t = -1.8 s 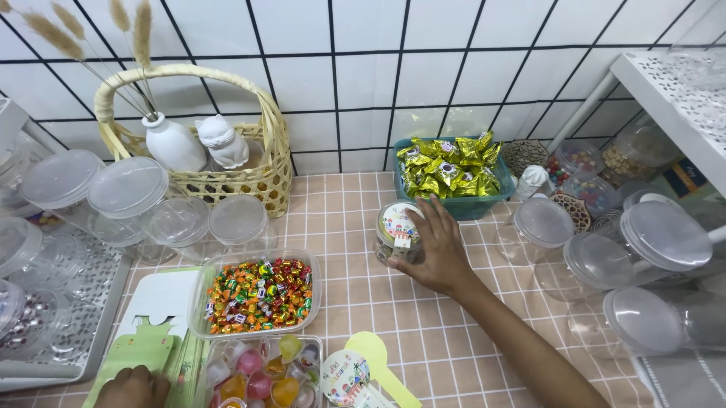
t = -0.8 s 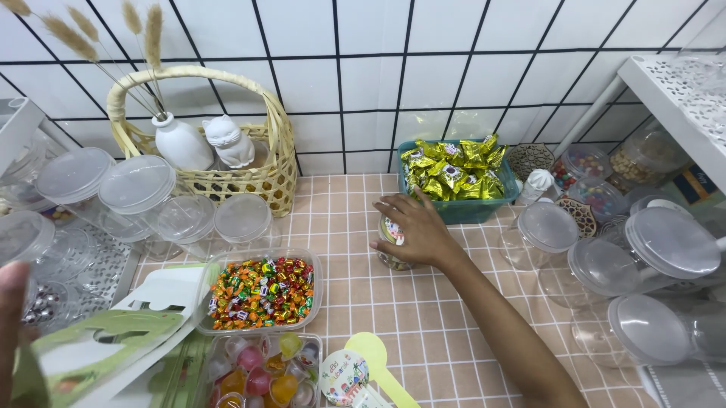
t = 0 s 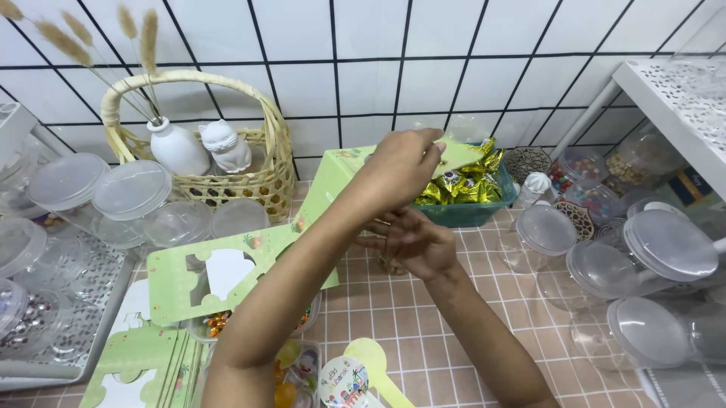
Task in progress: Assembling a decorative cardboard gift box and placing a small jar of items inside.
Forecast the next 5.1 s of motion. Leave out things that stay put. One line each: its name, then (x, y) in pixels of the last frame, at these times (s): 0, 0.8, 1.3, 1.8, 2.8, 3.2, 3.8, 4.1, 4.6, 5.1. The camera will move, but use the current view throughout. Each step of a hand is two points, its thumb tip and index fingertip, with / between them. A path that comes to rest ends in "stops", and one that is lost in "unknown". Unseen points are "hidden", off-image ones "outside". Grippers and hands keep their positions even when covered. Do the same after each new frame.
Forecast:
green and white die-cut gift box card: (346, 187) (418, 206) (474, 162) (420, 173) (417, 191) (417, 214) (370, 210) (356, 196) (353, 199) (355, 206)
green and white die-cut gift box card: (227, 272) (245, 270) (75, 354) (134, 346) stops
small clear candy jar with sticker lid: (392, 263) (392, 263) (392, 263) (392, 263) (392, 263) (392, 263) (392, 263) (392, 263) (387, 239) (400, 242)
left hand: (435, 143)/(438, 131) (299, 248)/(305, 219) (51, 281)/(112, 302) unknown
right hand: (406, 238)/(374, 199) (480, 174)/(460, 166) (539, 171)/(527, 155) (471, 168)/(444, 177) (438, 207)/(427, 220) (463, 190)/(451, 202) (426, 253)/(400, 241) (414, 227)/(404, 191) (389, 261)/(389, 195) (402, 246)/(393, 196)

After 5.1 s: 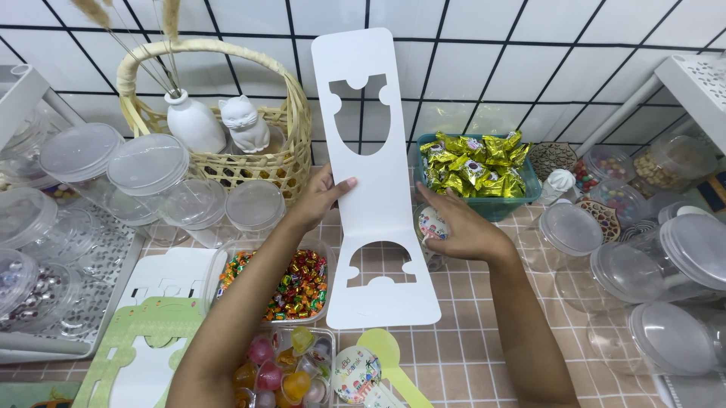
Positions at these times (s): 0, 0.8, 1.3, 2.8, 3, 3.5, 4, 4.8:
green and white die-cut gift box card: (377, 195) (382, 215) (380, 217) (380, 224) (380, 224) (383, 215) (371, 201) (387, 225)
small clear candy jar with sticker lid: (431, 236) (431, 246) (431, 246) (431, 246) (431, 246) (431, 246) (428, 241) (448, 253)
left hand: (355, 178)/(354, 169) (370, 194)/(367, 190) (368, 196)/(367, 193) (370, 200)/(369, 198) (367, 201)/(369, 196) (366, 198)/(370, 190) (348, 177)/(350, 165) (363, 202)/(368, 196)
right hand: (425, 240)/(417, 187) (407, 203)/(404, 186) (406, 206)/(404, 186) (407, 204)/(405, 192) (408, 205)/(405, 193) (408, 203)/(405, 191) (411, 245)/(414, 203) (419, 218)/(428, 186)

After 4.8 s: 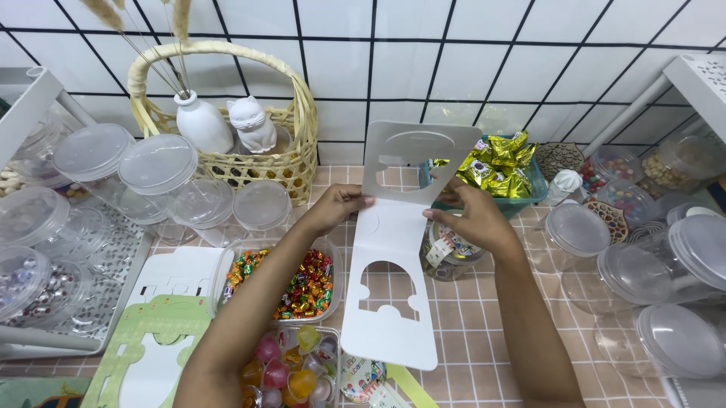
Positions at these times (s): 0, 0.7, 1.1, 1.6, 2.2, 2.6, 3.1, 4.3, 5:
green and white die-cut gift box card: (392, 224) (396, 230) (398, 237) (403, 257) (391, 262) (398, 267) (398, 272) (394, 249) (391, 251)
left hand: (368, 201)/(373, 195) (370, 204)/(376, 196) (365, 208)/(373, 202) (369, 210)/(383, 205) (383, 209)/(389, 210) (391, 220)/(394, 222) (386, 217)/(390, 228) (372, 195)/(382, 187) (374, 192)/(384, 186)
right hand: (425, 217)/(433, 185) (423, 212)/(415, 197) (428, 214)/(420, 201) (427, 213)/(414, 204) (430, 216)/(402, 210) (432, 217)/(402, 213) (427, 223)/(404, 216) (447, 195)/(422, 188) (424, 206)/(416, 201)

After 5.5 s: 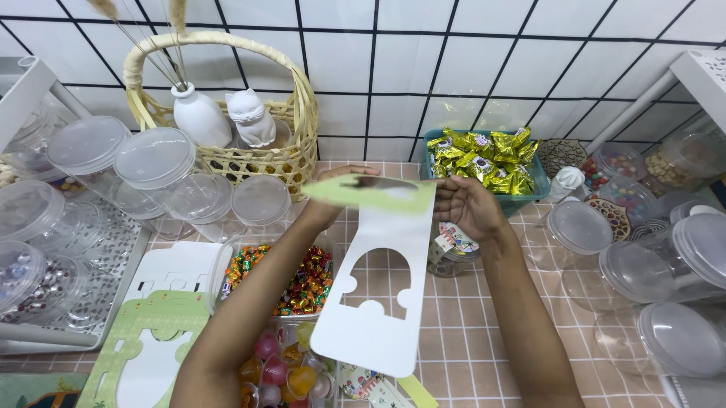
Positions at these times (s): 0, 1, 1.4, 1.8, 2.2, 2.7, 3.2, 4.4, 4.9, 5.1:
green and white die-cut gift box card: (389, 229) (402, 210) (405, 213) (401, 210) (398, 205) (397, 202) (390, 199) (390, 203) (392, 201) (393, 198)
left hand: (367, 187)/(373, 173) (375, 184)/(381, 181) (379, 185)/(383, 187) (377, 179)/(381, 182) (371, 175)/(376, 175) (368, 174)/(374, 172) (364, 170)/(368, 167) (375, 183)/(360, 177) (383, 197)/(370, 175) (381, 195)/(359, 173)
right hand: (456, 178)/(424, 186) (439, 203)/(427, 176) (438, 202)/(428, 182) (419, 211)/(434, 172) (412, 199)/(435, 196) (412, 196)/(430, 197) (425, 193)/(423, 190) (414, 209)/(416, 186) (420, 204)/(420, 178) (422, 202)/(424, 176)

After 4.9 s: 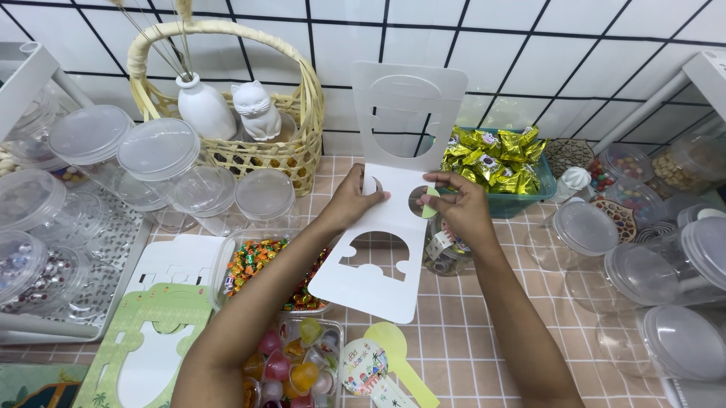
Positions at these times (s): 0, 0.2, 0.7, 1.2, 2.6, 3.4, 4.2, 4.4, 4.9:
left hand: (387, 194)/(374, 171) (385, 192)/(363, 169) (382, 188)/(369, 180) (372, 177)/(369, 166) (376, 193)/(373, 187) (373, 182)/(373, 183) (378, 198)/(377, 197) (379, 202)/(377, 200) (374, 184)/(368, 172)
right hand: (425, 201)/(425, 176) (427, 199)/(429, 173) (427, 198)/(428, 172) (430, 194)/(434, 168) (433, 193)/(438, 167) (431, 197)/(431, 172) stops

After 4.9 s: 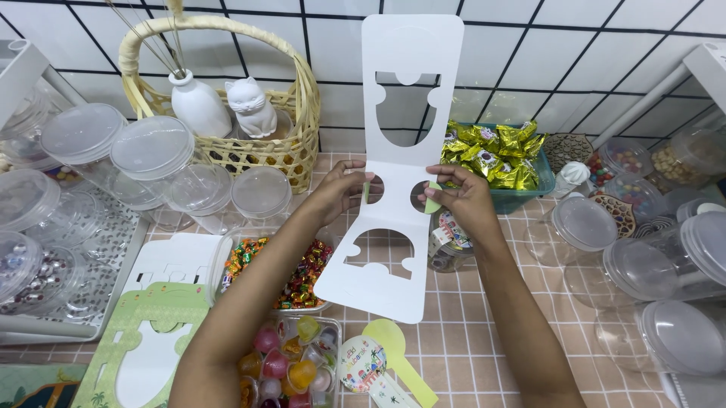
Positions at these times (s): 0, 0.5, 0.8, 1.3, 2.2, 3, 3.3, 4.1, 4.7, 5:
green and white die-cut gift box card: (397, 193) (400, 185) (404, 179) (412, 166) (396, 186) (402, 186) (400, 189) (396, 191) stops
left hand: (371, 180)/(365, 168) (372, 193)/(368, 190) (366, 182)/(356, 191) (367, 171)/(362, 161) (375, 176)/(372, 177) (391, 183)/(388, 183) (391, 187)/(392, 178) (390, 184)/(392, 175) (393, 193)/(393, 180) (393, 200)/(396, 179)
right hand: (425, 195)/(427, 168) (429, 191)/(433, 162) (431, 187)/(438, 159) (431, 186)/(434, 168) (439, 176)/(438, 169) (424, 186)/(423, 185) (423, 186)/(420, 184) (423, 190)/(421, 177) (418, 207)/(424, 181) (420, 207)/(426, 181)

